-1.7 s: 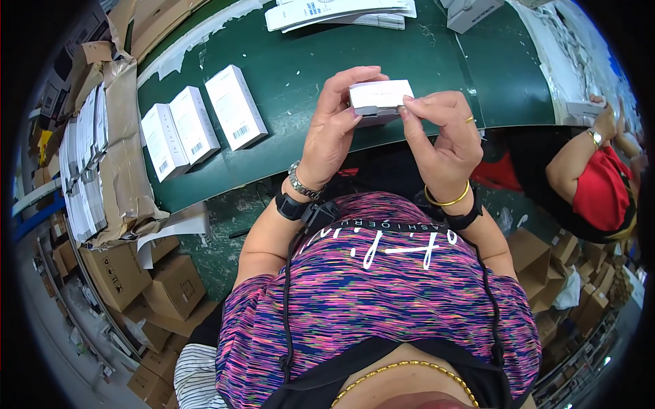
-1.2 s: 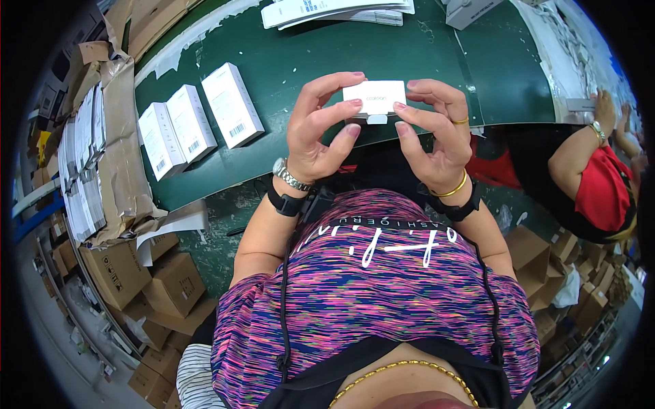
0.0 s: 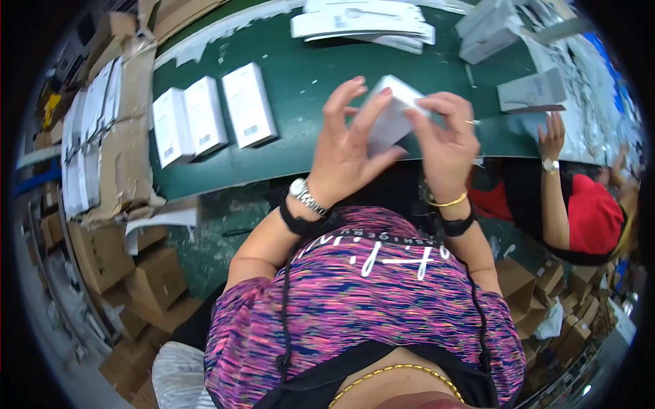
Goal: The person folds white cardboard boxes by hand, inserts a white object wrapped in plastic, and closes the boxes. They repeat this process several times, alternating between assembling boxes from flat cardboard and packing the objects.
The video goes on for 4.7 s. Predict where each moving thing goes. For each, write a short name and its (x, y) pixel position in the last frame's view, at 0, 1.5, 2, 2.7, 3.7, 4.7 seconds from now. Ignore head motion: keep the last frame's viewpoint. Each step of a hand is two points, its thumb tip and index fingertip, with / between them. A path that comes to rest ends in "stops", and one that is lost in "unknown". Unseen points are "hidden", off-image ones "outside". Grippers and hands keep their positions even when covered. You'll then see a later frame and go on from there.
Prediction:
white cardboard box: (392, 112) (233, 119) (233, 119) hidden hidden hidden
white cardboard box: (531, 92) (384, 108) (385, 116) (385, 120) (386, 125) (379, 123)
left hand: (386, 145)/(380, 90) (374, 137)/(365, 95) (358, 127)/(379, 94) (366, 122)/(386, 94) (367, 140)/(369, 124) (369, 145)/(368, 122)
right hand: (409, 115)/(419, 97) (420, 130)/(424, 102) (403, 123)/(403, 96) (405, 133)/(409, 117) (395, 149)/(398, 139) (381, 143)/(396, 135)

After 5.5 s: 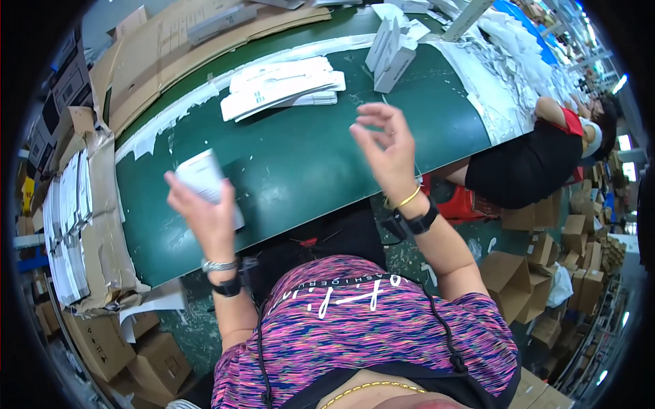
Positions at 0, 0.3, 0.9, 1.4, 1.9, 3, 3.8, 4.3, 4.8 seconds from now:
white cardboard box: (208, 186) (160, 223) (164, 229) stops
white cardboard box: (395, 65) (395, 65) (320, 140) (293, 171) (309, 170) stops
left hand: (223, 185)/(168, 174) (175, 208)/(153, 204) (324, 190)/(309, 150) (300, 193)/(283, 144) (283, 186)/(299, 150) (287, 172)/(302, 148) (296, 187)/(294, 175) (298, 188)/(294, 174) (308, 190)/(297, 175)
right hand: (349, 134)/(360, 111) (400, 66)/(412, 54) (327, 167)/(334, 161) (323, 173)/(314, 158) (330, 173)/(321, 156) (327, 184)/(322, 170) (338, 179)/(328, 170) stops

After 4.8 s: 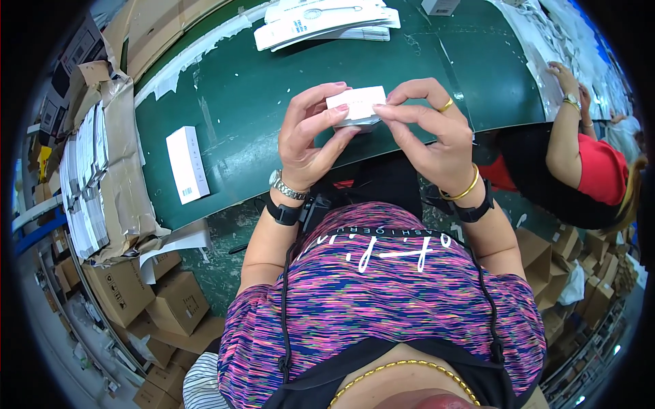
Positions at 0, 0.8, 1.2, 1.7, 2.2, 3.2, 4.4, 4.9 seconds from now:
white cardboard box: (356, 107) (355, 111) (354, 113) (350, 115) (353, 109) (199, 139) (197, 147) (197, 147)
white cardboard box: (440, 6) (440, 6) (440, 6) (440, 6) (440, 6) (440, 6) (361, 92) (358, 101)
left hand: (357, 128)/(349, 108) (357, 128)/(351, 108) (354, 129)/(349, 106) (356, 134)/(350, 106) (355, 128)/(350, 105) (221, 141)/(201, 133) (355, 130)/(343, 87) (342, 125)/(346, 99)
right hand: (394, 118)/(381, 107) (386, 127)/(374, 113) (370, 126)/(374, 121) (370, 130)/(376, 119) (369, 122)/(377, 102) (451, 5)/outside (398, 110)/(403, 91) (364, 109)/(363, 79)

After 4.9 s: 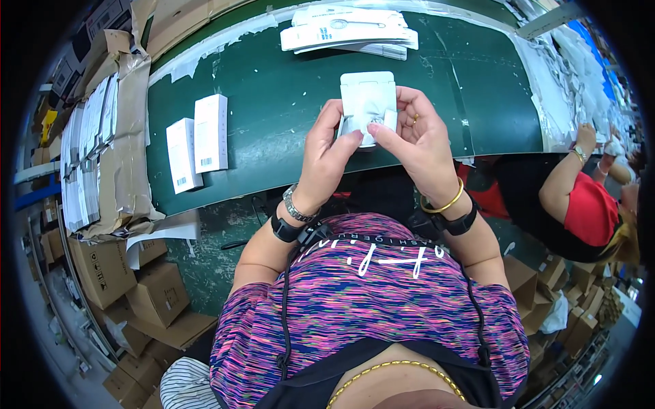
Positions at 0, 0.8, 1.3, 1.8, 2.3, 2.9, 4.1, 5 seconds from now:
white cardboard box: (367, 115) (368, 117) (372, 119) (365, 117) (369, 128) (366, 132) (366, 132) (363, 125)
left hand: (354, 133)/(361, 110) (355, 123)/(364, 102) (353, 126)/(360, 100) (354, 135)/(359, 100) (346, 133)/(359, 116) (340, 131)/(362, 116) (358, 152)/(356, 132) (363, 144)/(350, 120)
right hand: (378, 121)/(380, 93) (383, 113)/(375, 103) (370, 123)/(371, 99) (378, 126)/(377, 102) (394, 144)/(388, 124) (384, 144)/(387, 133) (372, 152)/(378, 149) (371, 136)/(383, 109)

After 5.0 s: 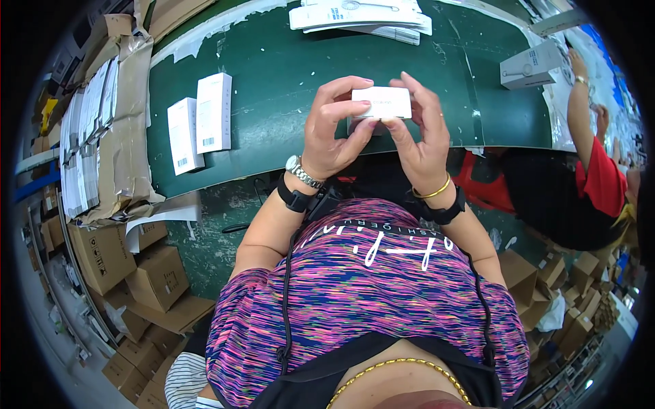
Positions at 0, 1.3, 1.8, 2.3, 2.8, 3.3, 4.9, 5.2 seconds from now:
white cardboard box: (381, 105) (234, 106) stops
white cardboard box: (531, 66) (545, 69) (429, 107) (377, 107) stops
left hand: (378, 126)/(366, 99) (339, 119)/(336, 100) (405, 131)/(392, 74) (367, 120)/(370, 79) (366, 106)/(380, 86) (356, 133)/(359, 122) (359, 124)/(364, 106) (364, 125)/(366, 111)
right hand: (388, 117)/(401, 91) (542, 64)/(547, 69) (413, 120)/(423, 108) (412, 111)/(396, 97) (392, 115)/(393, 95) (394, 116)/(395, 96) (402, 124)/(405, 115) (398, 134)/(402, 121)

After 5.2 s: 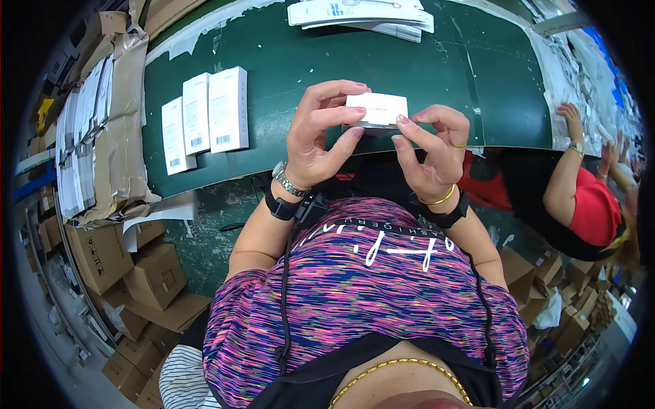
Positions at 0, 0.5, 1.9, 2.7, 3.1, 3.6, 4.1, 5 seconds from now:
white cardboard box: (377, 112) (377, 112) (382, 107) (237, 107) (237, 107) hidden hidden hidden
flat white cardboard box blank: (359, 11) (359, 11) (359, 11) (359, 11) (367, 6) (362, 16) (358, 87) (343, 110)
flat white cardboard box blank: hidden hidden hidden hidden hidden hidden (358, 47) (345, 60)
left hand: (361, 126)/(363, 112) (364, 127)/(365, 112) (386, 131)/(363, 72) (378, 50)/(374, 24) (366, 30)/outside (367, 41)/outside (358, 119)/(361, 55) (351, 134)/(352, 80)
right hand: (396, 135)/(399, 122) (383, 134)/(390, 122) (404, 104)/(415, 78) (396, 121)/(395, 113) (395, 120)/(393, 113) (404, 118)/(400, 109) (424, 97)/(431, 73) (416, 117)/(425, 83)

